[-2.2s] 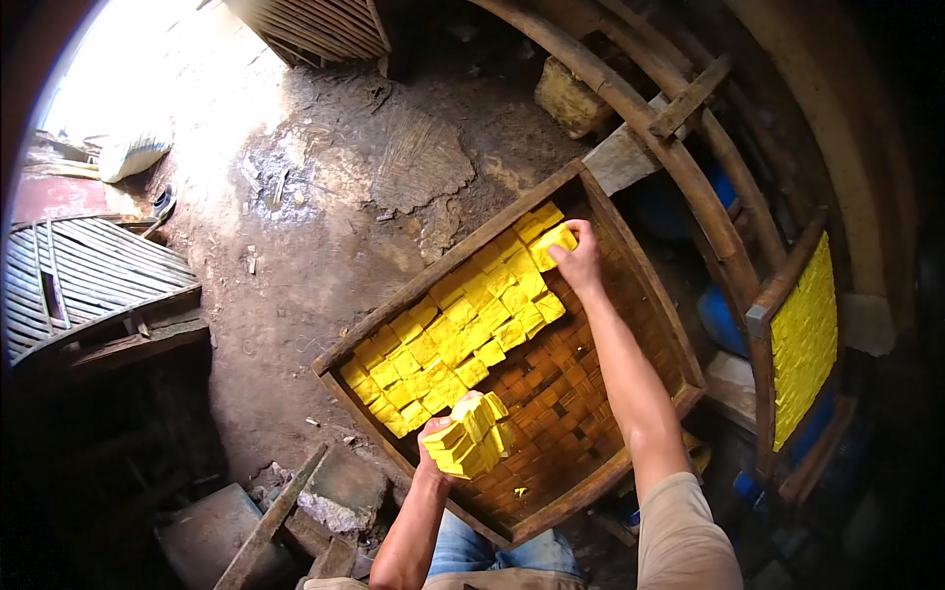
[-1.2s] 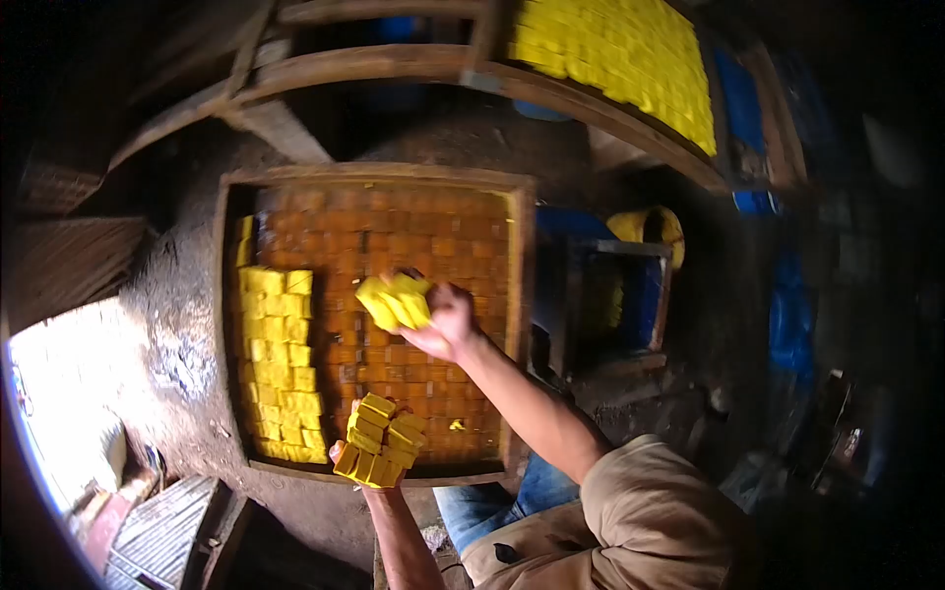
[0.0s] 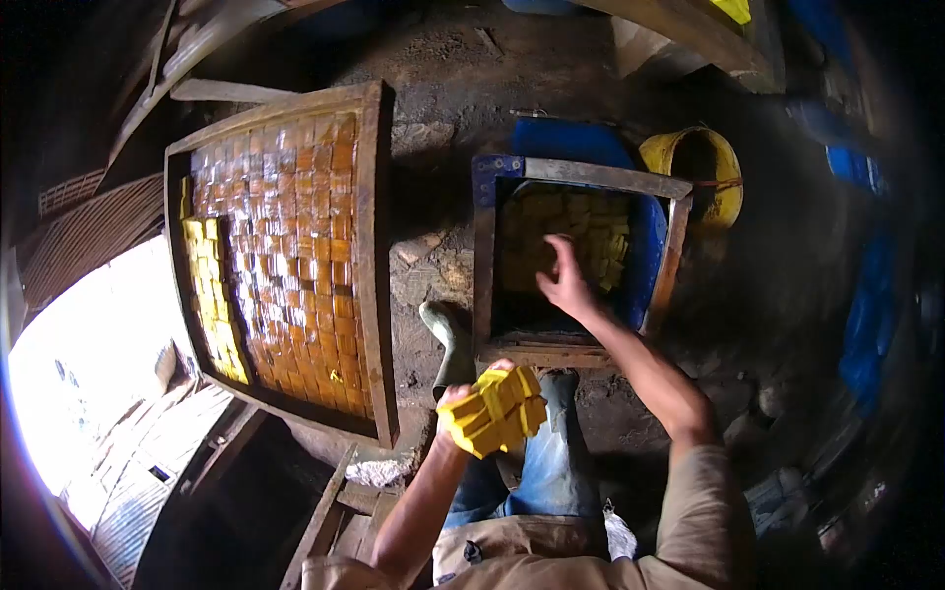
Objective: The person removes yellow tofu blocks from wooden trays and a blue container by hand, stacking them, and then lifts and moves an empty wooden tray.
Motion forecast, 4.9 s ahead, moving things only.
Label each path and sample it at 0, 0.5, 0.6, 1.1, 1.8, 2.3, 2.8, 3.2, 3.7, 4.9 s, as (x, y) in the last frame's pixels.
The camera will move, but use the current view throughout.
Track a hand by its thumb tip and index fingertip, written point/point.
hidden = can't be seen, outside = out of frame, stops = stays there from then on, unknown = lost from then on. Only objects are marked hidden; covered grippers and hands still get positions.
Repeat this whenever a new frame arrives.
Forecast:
stack of yellow tofu blocks: (493, 410) (527, 372) (545, 365) (512, 396) (506, 378) (479, 399) (572, 317) (580, 207) hidden hidden
left hand: (460, 388)/(508, 365) (512, 334)/(553, 338) (519, 334)/(558, 338) (483, 363)/(517, 360) (495, 325)/(502, 303) (458, 365)/(479, 342) (559, 271)/(551, 250) (503, 329)/(506, 297) (397, 408)/(407, 377) (197, 336)/(203, 321)
right hand: (539, 276)/(546, 239) (532, 408)/(513, 353) (547, 385)/(531, 329) (520, 257)/(513, 224) (583, 271)/(574, 239) (506, 208)/(534, 180) (576, 323)/(564, 294) (566, 209)/(591, 191) (567, 252)/(588, 223) (193, 243)/(185, 226)

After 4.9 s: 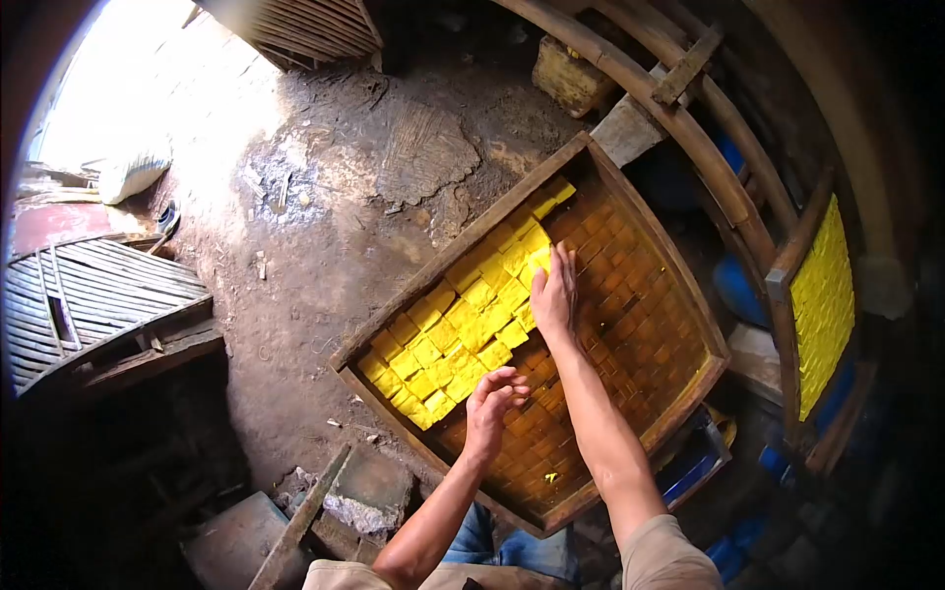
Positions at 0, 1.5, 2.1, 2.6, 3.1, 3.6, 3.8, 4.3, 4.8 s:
stack of yellow tofu blocks: (534, 265) (530, 259) (479, 369) (462, 385) (438, 380) (433, 362) (431, 345) (474, 360) (475, 375)
left hand: (506, 389)/(513, 373) (486, 248)/(510, 226) (460, 356)/(469, 329) (430, 378)/(446, 342) (411, 372)/(435, 348) (410, 351)/(432, 330) (405, 337)/(423, 309) (442, 349)/(479, 316) (433, 368)/(465, 345)
right hand: (540, 265)/(553, 243) (554, 246)/(550, 214) (524, 222)/(535, 205) (533, 225)/(538, 203) (493, 244)/(509, 225) (515, 257)/(529, 233) (493, 282)/(501, 242) (482, 389)/(475, 334) (478, 396)/(499, 349)

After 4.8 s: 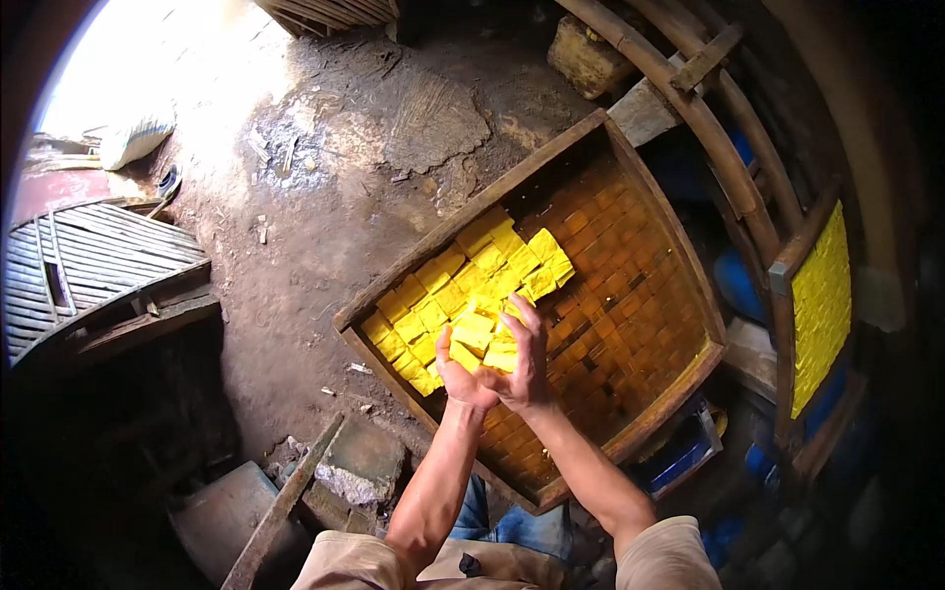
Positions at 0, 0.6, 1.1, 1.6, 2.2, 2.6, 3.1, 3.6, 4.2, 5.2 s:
stack of yellow tofu blocks: (484, 338) (469, 364) (463, 374) (468, 362) (477, 345) (468, 386) (447, 407) (442, 401) (432, 398) (610, 496)
handful of yellow tofu blocks: hidden hidden hidden hidden hidden hidden (510, 292) (509, 258) (501, 222) (699, 491)
left hand: (442, 330)/(475, 307) (425, 345)/(467, 327) (421, 357)/(455, 335) (419, 355)/(461, 331) (438, 309)/(484, 303) (455, 333)/(495, 341) (424, 391)/(460, 369) (416, 387)/(451, 364) (403, 388)/(440, 359) (602, 490)/(622, 470)
right hand: (490, 357)/(513, 310) (546, 252)/(555, 236) (547, 287)/(558, 265) (539, 268)/(532, 249) (533, 268)/(525, 249) (479, 419)/(458, 396) (506, 304)/(516, 287) (509, 264)/(516, 241) (499, 224)/(512, 203) (704, 503)/(705, 484)

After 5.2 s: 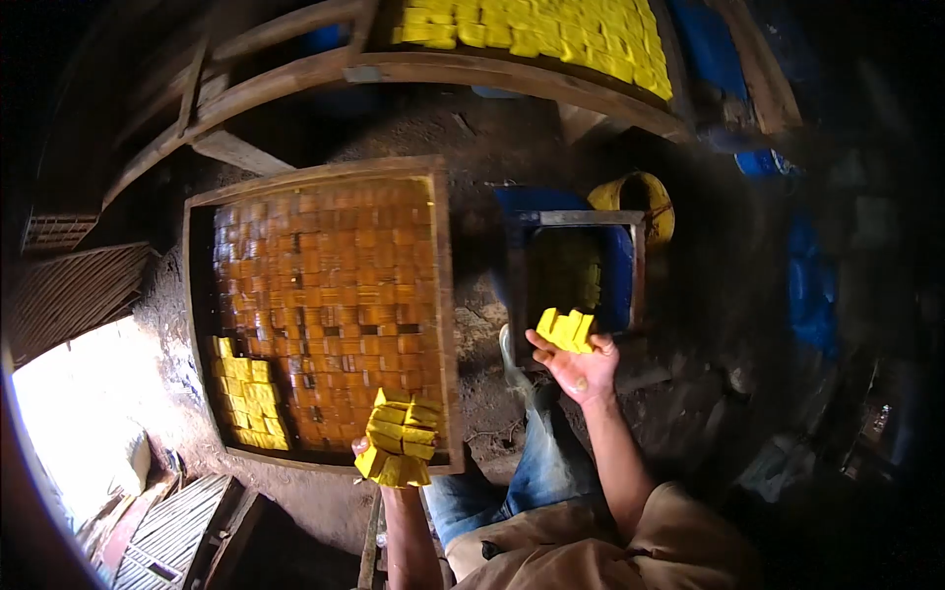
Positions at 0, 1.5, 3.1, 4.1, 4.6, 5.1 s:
stack of yellow tofu blocks: (399, 440) (525, 408) (571, 377) (560, 389) stops
left hand: (361, 446)/(392, 404) (494, 411)/(521, 388) (545, 361)/(562, 353) (535, 381)/(549, 369) (535, 385)/(550, 370) (535, 389)/(549, 374)
right hand: (597, 334)/(568, 312) (571, 242)/(577, 235) (576, 405)/(559, 392) (570, 246)/(586, 238) (580, 272)/(581, 259) (569, 316)/(564, 304)

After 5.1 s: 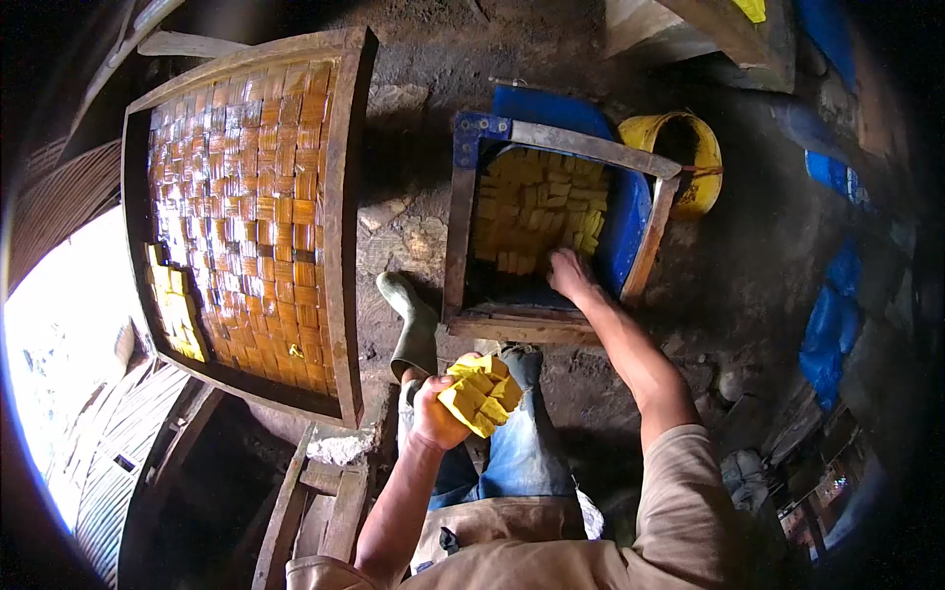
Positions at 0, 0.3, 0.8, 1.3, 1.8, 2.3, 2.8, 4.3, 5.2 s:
stack of yellow tofu blocks: (481, 392) (481, 394) (480, 395) (488, 387) (520, 342) (509, 390) (487, 377) hidden hidden
left hand: (444, 381)/(479, 361) (442, 377)/(478, 359) (442, 383)/(475, 359) (447, 373)/(482, 350) (496, 317)/(530, 304) (493, 350)/(515, 333) (456, 354)/(493, 334) (453, 355)/(475, 333) (442, 361)/(467, 337)
right hand: (555, 276)/(555, 259) (568, 251)/(572, 241) (609, 185)/(605, 185) (603, 188)/(599, 189) (498, 372)/(521, 309) (547, 275)/(561, 256) (568, 271)/(579, 246) (583, 241)/(581, 235) (586, 265)/(579, 252)

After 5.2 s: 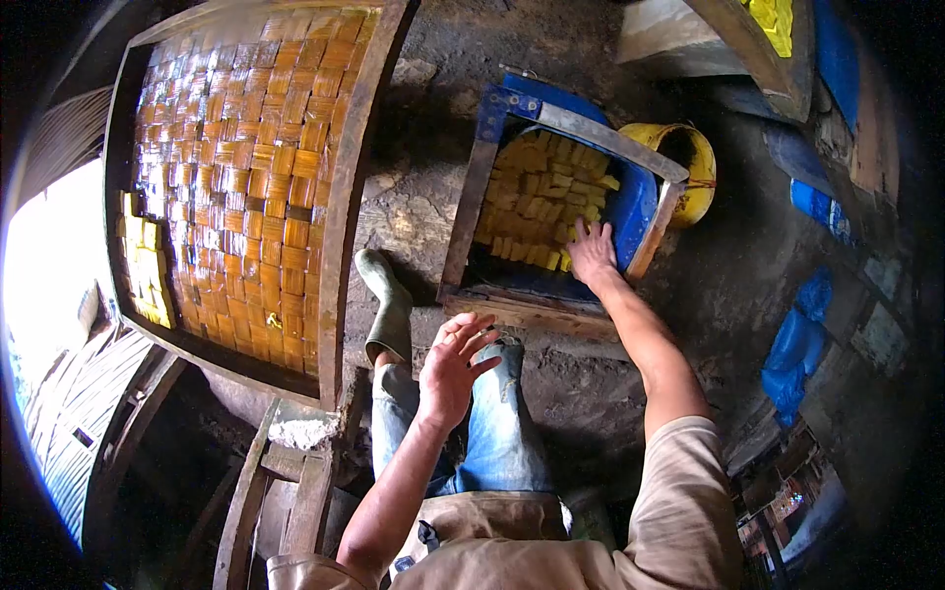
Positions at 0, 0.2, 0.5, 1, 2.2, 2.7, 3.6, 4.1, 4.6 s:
handful of yellow tofu blocks: hidden hidden hidden hidden hidden (138, 245) (118, 213) stops
left hand: (448, 339)/(471, 316) (450, 341)/(470, 316) (454, 345)/(471, 319) (446, 350)/(465, 323) (326, 400)/(343, 363) (156, 345)/(161, 327) (121, 316)/(125, 299) (108, 305)/(114, 288) (99, 290)/(106, 264)
right hand: (580, 258)/(574, 245) (572, 260)/(572, 251) (566, 261)/(563, 253) (568, 249)/(570, 244) (506, 333)/(502, 312) (152, 248)/(148, 225) (118, 219)/(119, 198) stops

